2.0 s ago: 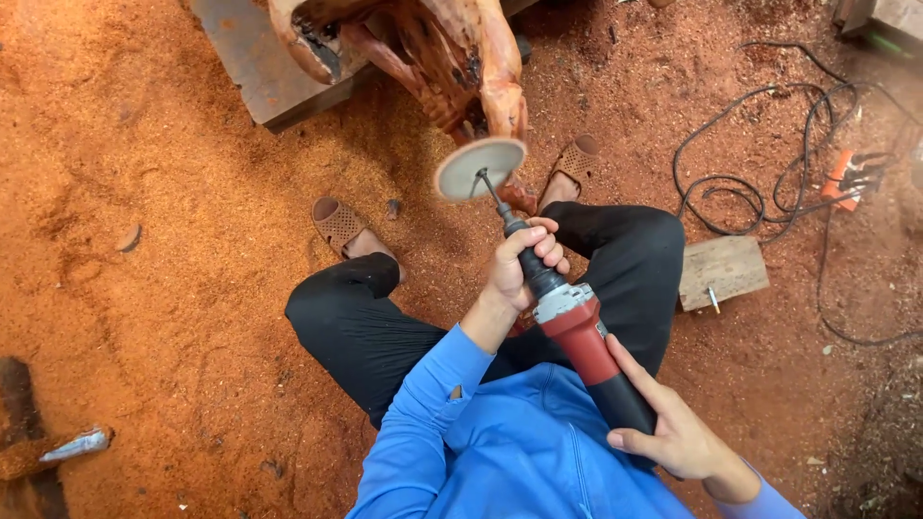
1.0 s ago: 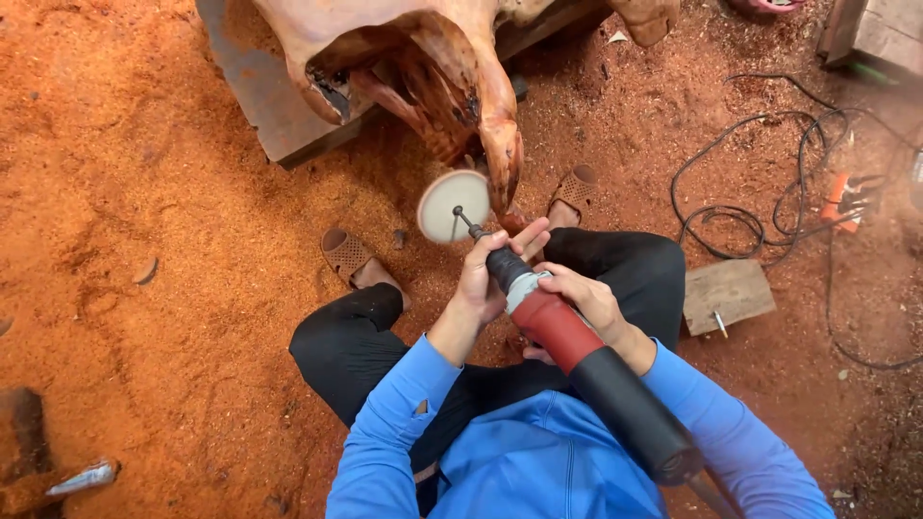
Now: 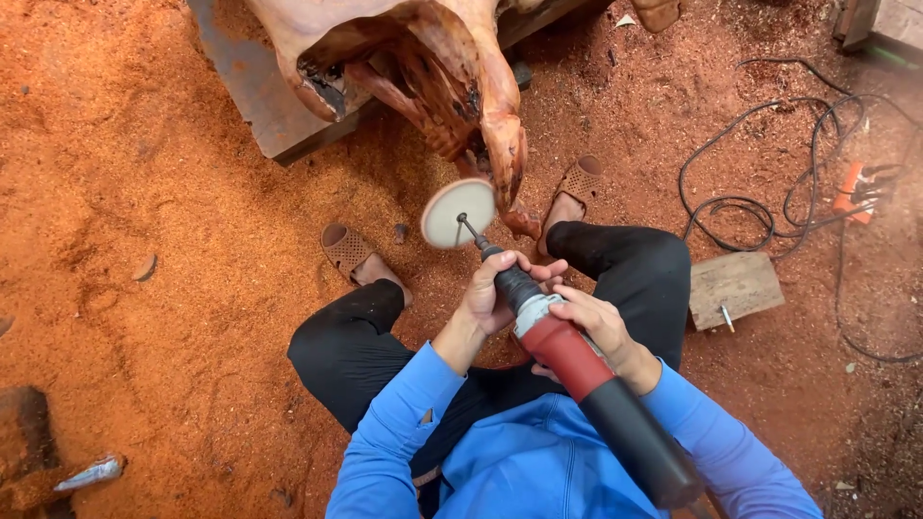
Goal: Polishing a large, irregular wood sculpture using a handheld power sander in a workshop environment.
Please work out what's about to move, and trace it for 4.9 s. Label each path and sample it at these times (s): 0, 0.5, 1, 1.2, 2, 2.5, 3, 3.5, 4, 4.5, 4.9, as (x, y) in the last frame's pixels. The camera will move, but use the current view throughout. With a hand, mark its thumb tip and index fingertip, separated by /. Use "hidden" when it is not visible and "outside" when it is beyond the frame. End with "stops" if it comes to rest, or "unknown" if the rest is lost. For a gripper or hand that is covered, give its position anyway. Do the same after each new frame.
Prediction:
red and black power sander with disc: (557, 343) (546, 331) (542, 322) (538, 322) (525, 299) (517, 280) (502, 278) (533, 271) (526, 259) (527, 274) (521, 267)
left hand: (513, 252)/(529, 264) (508, 234)/(527, 249) (502, 218)/(526, 240) (503, 214)/(524, 236) (490, 191)/(514, 216) (486, 174)/(507, 200) (468, 167)/(484, 192) (502, 173)/(506, 185) (494, 165)/(500, 182) (503, 189)/(514, 205) (496, 188)/(508, 203)
right hand: (535, 360)/(547, 303) (535, 336)/(540, 298) (534, 320)/(536, 288) (532, 320)/(535, 288) (520, 300)/(521, 263) (512, 287)/(519, 246) (527, 299)/(515, 236) (585, 384)/(581, 288) (577, 366)/(571, 275) (570, 379)/(570, 289) (565, 371)/(565, 285)

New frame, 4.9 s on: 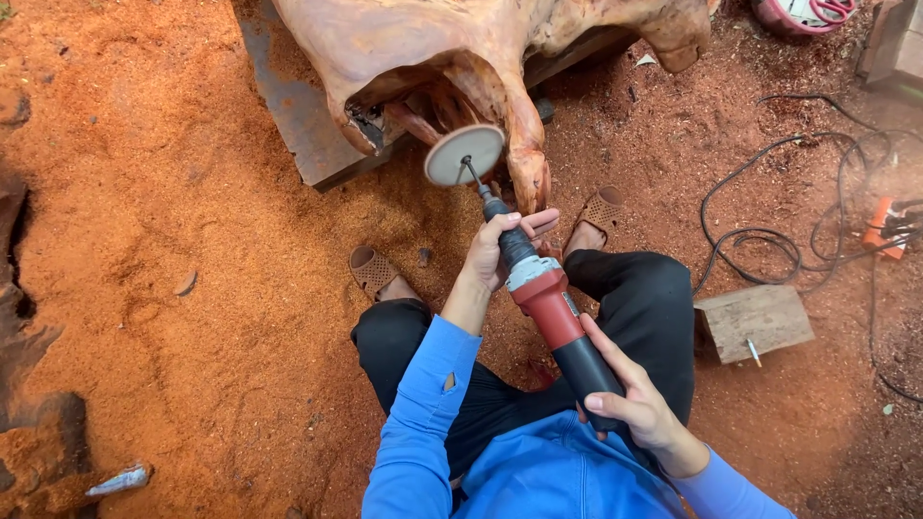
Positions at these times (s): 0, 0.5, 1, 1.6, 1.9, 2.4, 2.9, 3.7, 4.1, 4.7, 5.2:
red and black power sander with disc: (544, 296) (538, 286) (543, 303) (540, 275) (533, 263) (535, 264) (529, 249) (532, 255) (527, 258) (530, 265) (527, 270)
left hand: (520, 221)/(531, 235) (516, 213)/(526, 228) (520, 229)/(530, 241) (519, 198)/(528, 215) (508, 189)/(519, 208) (511, 188)/(522, 208) (498, 173)/(508, 192) (504, 180)/(510, 184) (499, 185)/(500, 182) (511, 185)/(508, 173) (509, 180)/(508, 177)
right hand: (586, 399)/(586, 314) (582, 389)/(580, 305) (589, 407)/(587, 323) (582, 378)/(580, 295) (581, 366)/(575, 287) (581, 373)/(573, 294) (579, 344)/(565, 267) (584, 352)/(570, 271) (582, 347)/(566, 272) (553, 362)/(564, 285) (550, 371)/(565, 294)

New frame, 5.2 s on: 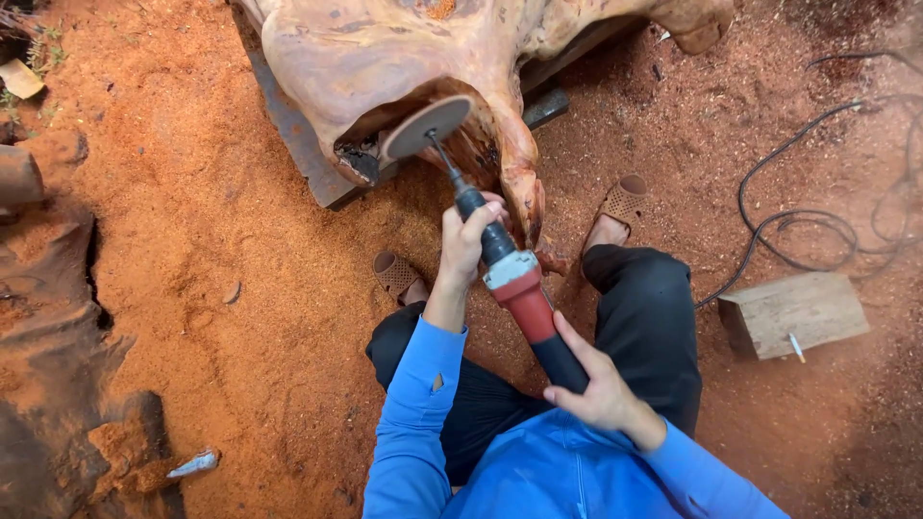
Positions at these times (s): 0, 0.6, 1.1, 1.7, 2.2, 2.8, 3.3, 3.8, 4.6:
red and black power sander with disc: (521, 293) (538, 280) (541, 282) (540, 283) (535, 275) (539, 279) (543, 288) (541, 282) (537, 276)
left hand: (498, 205)/(500, 200) (513, 192)/(520, 208) (514, 193)/(520, 207) (513, 190)/(522, 208) (509, 187)/(522, 202) (511, 187)/(516, 204) (513, 196)/(526, 212) (511, 194)/(519, 210) (506, 187)/(517, 202)
right hand: (547, 390)/(562, 313) (572, 393)/(580, 305) (576, 395)/(584, 306) (573, 398)/(581, 305) (570, 387)/(577, 298) (574, 392)/(581, 299) (581, 405)/(589, 307) (586, 400)/(588, 302) (578, 389)/(585, 293)

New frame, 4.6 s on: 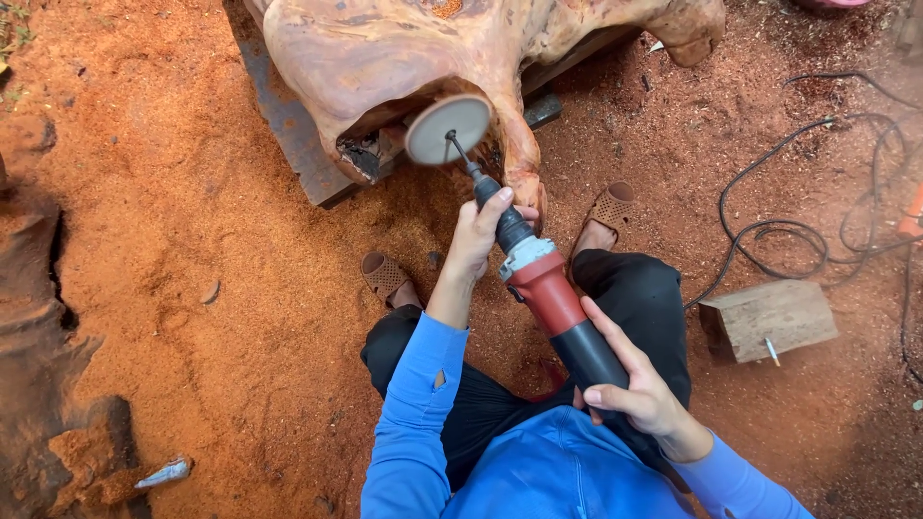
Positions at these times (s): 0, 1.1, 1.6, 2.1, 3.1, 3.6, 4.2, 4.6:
red and black power sander with disc: (541, 280) (552, 261) (534, 276) (467, 267) (448, 289) (456, 312) (479, 344) (506, 339)
left hand: (511, 190)/(519, 206) (526, 174)/(527, 200) (517, 173)/(494, 158) (403, 180)/(386, 157) (383, 216)/(386, 189) (395, 242)/(411, 239) (428, 273)/(443, 282) (464, 258)/(476, 267)
right hand: (583, 394)/(587, 298) (617, 370)/(599, 275) (551, 374)/(568, 278) (517, 352)/(500, 255) (500, 379)/(477, 279) (519, 402)/(488, 308) outside (541, 421)/(537, 342)

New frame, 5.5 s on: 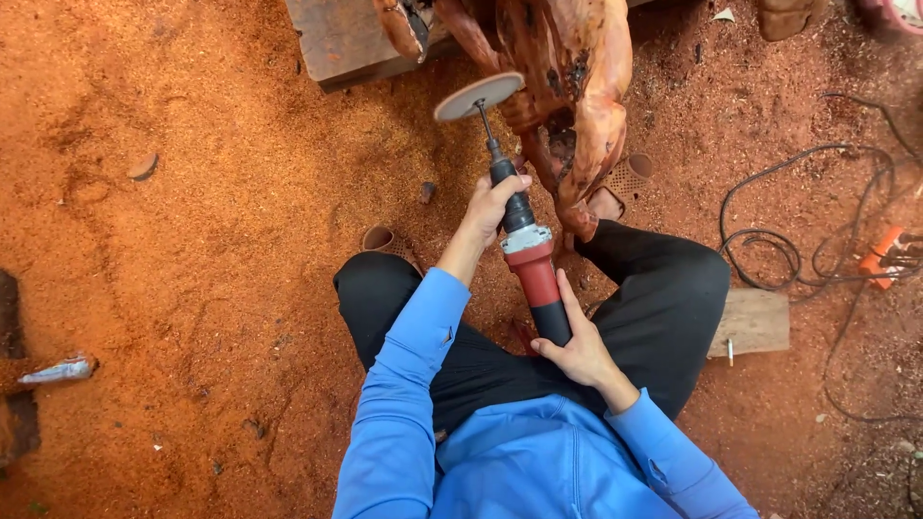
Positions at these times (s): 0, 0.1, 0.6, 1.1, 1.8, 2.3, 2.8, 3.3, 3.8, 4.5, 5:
red and black power sander with disc: (532, 264) (532, 264) (532, 266) (532, 269) (533, 272) (535, 281) (541, 289) (533, 278) (535, 224) (536, 230) (537, 245)
left hand: (532, 183)/(526, 185) (532, 187)/(526, 189) (531, 189)/(528, 193) (531, 194)/(527, 199) (529, 198)/(527, 201) (533, 208)/(530, 213) (534, 220)/(532, 223) (530, 197)/(524, 181) (519, 140)/(517, 125) (512, 156)/(512, 144) (522, 170)/(518, 144)
right hand: (531, 342)/(559, 268) (532, 343)/(560, 269) (532, 345)/(560, 271) (534, 348)/(560, 274) (535, 352)/(560, 278) (536, 360)/(562, 287) (541, 367)/(565, 294) (544, 360)/(565, 281) (548, 308)/(561, 229) (555, 319)/(563, 241) (550, 332)/(564, 254)

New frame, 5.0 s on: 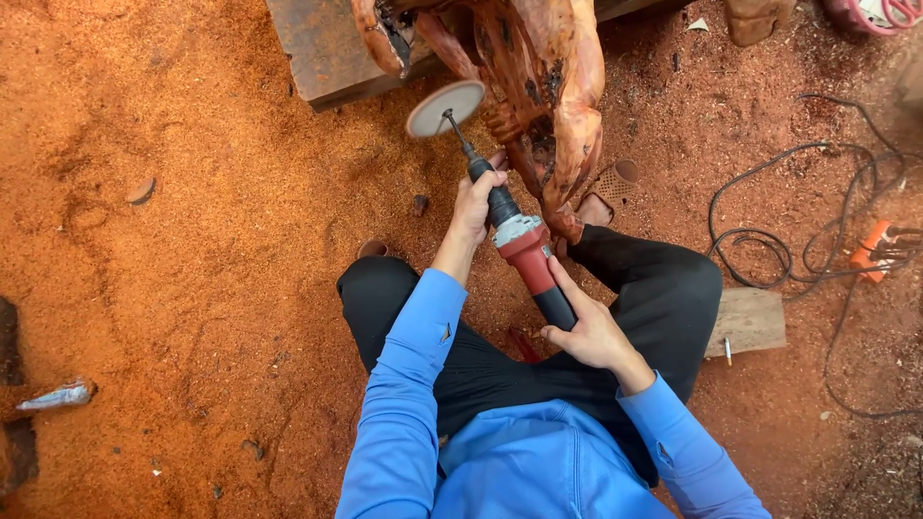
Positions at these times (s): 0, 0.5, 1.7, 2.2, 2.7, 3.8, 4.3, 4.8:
red and black power sander with disc: (525, 249) (512, 266) (528, 265) (523, 226) (522, 222) (541, 284) (552, 309) (548, 301)
left hand: (507, 177)/(503, 153) (508, 191)/(512, 179) (522, 183)/(524, 167) (517, 135)/(519, 131) (516, 132)/(519, 134) (547, 197)/(539, 211) (555, 222)/(551, 228) (552, 214)/(547, 216)
right hand: (541, 334)/(551, 257) (516, 342)/(537, 274) (536, 342)/(556, 270) (532, 312)/(551, 234) (530, 311)/(549, 233) (539, 377)/(566, 296) (557, 408)/(583, 321) (547, 394)/(578, 311)

